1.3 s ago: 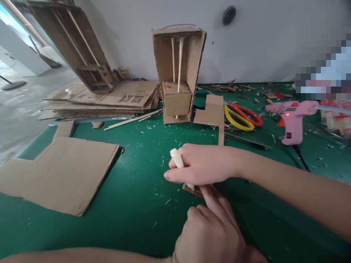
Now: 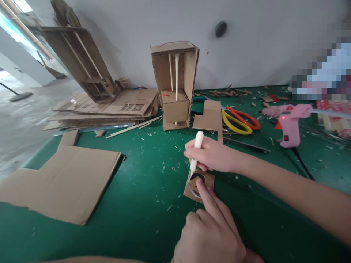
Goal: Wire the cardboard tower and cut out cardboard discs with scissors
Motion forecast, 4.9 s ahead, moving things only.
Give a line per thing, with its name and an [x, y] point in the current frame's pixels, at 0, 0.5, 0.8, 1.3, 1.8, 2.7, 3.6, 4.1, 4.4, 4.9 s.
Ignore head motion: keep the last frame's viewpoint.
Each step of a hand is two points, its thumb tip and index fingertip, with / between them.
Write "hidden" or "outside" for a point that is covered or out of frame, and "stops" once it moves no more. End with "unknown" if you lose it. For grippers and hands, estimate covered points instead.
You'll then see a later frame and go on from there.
white marker pen: [196, 153] [218, 149] [195, 171] [194, 153] [254, 136] [237, 152] [234, 145] [233, 146] [241, 155] [235, 157]
cardboard disc with black print: [197, 184] [197, 184] [197, 184] [197, 184] [185, 174] [163, 156] [200, 188] stops
left hand: [258, 259]/[213, 191] [258, 260]/[213, 190] [259, 262]/[213, 195] [259, 260]/[214, 192] [205, 187]/[200, 184] [209, 224]/[197, 168] [208, 205]/[209, 194] [202, 203]/[208, 190] [199, 203]/[203, 181] [197, 196]/[207, 183]
right hand: [186, 153]/[200, 161] [200, 152]/[215, 162] [182, 176]/[201, 181] [179, 154]/[199, 162] [238, 138]/[231, 129] [233, 151]/[239, 154] [234, 143]/[227, 146] [230, 146]/[225, 149] [226, 151]/[233, 154] [221, 153]/[226, 156]

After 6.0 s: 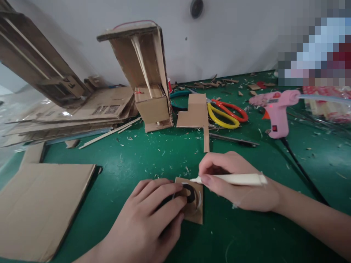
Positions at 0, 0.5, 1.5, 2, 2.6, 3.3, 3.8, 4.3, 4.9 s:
white marker pen: [230, 179] [225, 182] [222, 180] [231, 182] [232, 186] [229, 167] [222, 231] [231, 225] [210, 182]
small cardboard square with white circle: [190, 200] [190, 200] [190, 200] [190, 200] [190, 200] [190, 200] [190, 200] [190, 200] [170, 179]
cardboard disc with black print: [187, 196] [185, 197] [185, 197] [185, 197] [185, 197] [163, 182] [160, 175] [158, 171] [158, 171]
left hand: [177, 209]/[190, 202] [171, 218]/[184, 204] [182, 228]/[186, 202] [183, 227]/[186, 202] [181, 227]/[185, 203] [155, 185]/[161, 172] [156, 229]/[183, 195] [163, 234]/[184, 197] [164, 203]/[166, 170]
right hand: [200, 177]/[206, 183] [197, 181]/[203, 188] [195, 179]/[203, 188] [204, 183]/[218, 192] [204, 188]/[218, 198] [206, 165]/[212, 171] [190, 246]/[201, 250] [197, 226]/[208, 236] [226, 159]/[196, 152]

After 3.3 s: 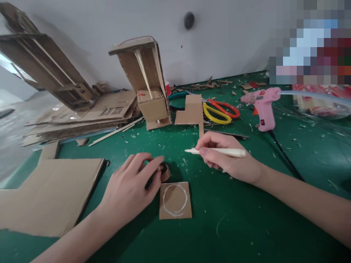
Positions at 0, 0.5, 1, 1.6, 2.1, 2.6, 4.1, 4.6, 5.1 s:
white marker pen: [216, 152] [211, 203] [218, 196] [202, 165] stops
small cardboard square with white circle: [175, 200] [175, 200] [175, 200] [167, 171] [176, 161] [176, 151] [120, 100] [124, 102] [125, 100]
cardboard disc with black print: [163, 172] [161, 169] [159, 166] stops
scissors with yellow and red handles: [210, 107] [210, 107] [210, 107] [210, 107] [209, 109] [228, 73] [200, 143] stops
left hand: [156, 172]/[161, 162] [157, 205]/[179, 177] [163, 211]/[180, 178] [163, 185]/[164, 157] [181, 182]/[167, 144] [177, 149]/[178, 143] [131, 92]/[135, 95] [132, 96]/[137, 97] [137, 98]/[139, 99]
right hand: [198, 151]/[203, 157] [184, 214]/[193, 217] [190, 199]/[198, 206] [216, 148]/[190, 143] [214, 117]/[212, 113] [215, 76]/[214, 95] [192, 162]/[186, 147] unknown

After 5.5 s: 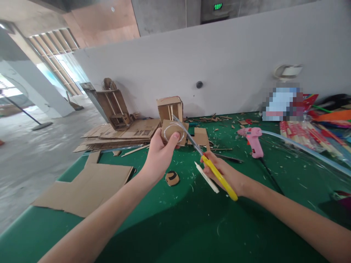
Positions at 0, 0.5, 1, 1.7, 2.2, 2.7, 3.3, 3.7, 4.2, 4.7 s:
left hand: [179, 132]/[177, 132] [180, 132]/[177, 133] [183, 132]/[181, 133] [183, 134]/[180, 135] [182, 134]/[180, 135] [183, 135]/[180, 137] [184, 135]/[183, 142] [183, 136]/[178, 146] [182, 137]/[173, 148] [179, 132]/[181, 138]
right hand: [199, 172]/[200, 166] [203, 173]/[206, 169] [201, 172]/[203, 168] [202, 172]/[202, 168] [201, 168]/[204, 171] [199, 170]/[204, 173] [202, 175]/[203, 171] [199, 173]/[207, 174] [200, 173]/[202, 172] [200, 170]/[202, 172]

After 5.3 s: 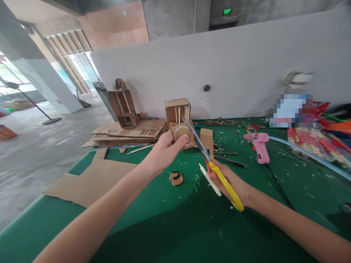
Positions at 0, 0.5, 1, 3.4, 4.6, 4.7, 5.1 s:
small cardboard square with white circle: [183, 135] [183, 136] [190, 130] [197, 128] [198, 127] [197, 128] [195, 128]
scissors with yellow and red handles: [212, 165] [212, 165] [216, 163] [219, 156] stops
left hand: [189, 134]/[188, 145] [191, 137]/[183, 149] [199, 129]/[198, 137] [204, 129]/[202, 135] [204, 127]/[203, 133] [205, 127]/[204, 134] [202, 127]/[200, 136]
right hand: [204, 173]/[207, 175] [206, 174]/[209, 176] [209, 172]/[208, 171] [214, 161]/[211, 166] [213, 163]/[210, 164] [213, 165]/[209, 165] [218, 169]/[210, 166]

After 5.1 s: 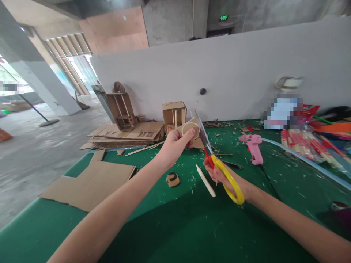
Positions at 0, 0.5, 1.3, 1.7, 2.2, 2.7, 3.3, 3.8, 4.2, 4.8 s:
left hand: [196, 130]/[195, 138] [193, 128]/[193, 138] [193, 128]/[191, 142] [195, 128]/[191, 143] [196, 130]/[189, 146] [194, 129]/[191, 139] [194, 130]/[190, 143] [196, 132]/[196, 138] [196, 132]/[196, 140] [195, 132]/[189, 145]
right hand: [212, 170]/[205, 168] [212, 169]/[203, 166] [211, 170]/[203, 167] [209, 166]/[205, 168] [211, 167]/[206, 168] [207, 166]/[208, 169] [207, 166]/[211, 171] [210, 166]/[207, 169] stops

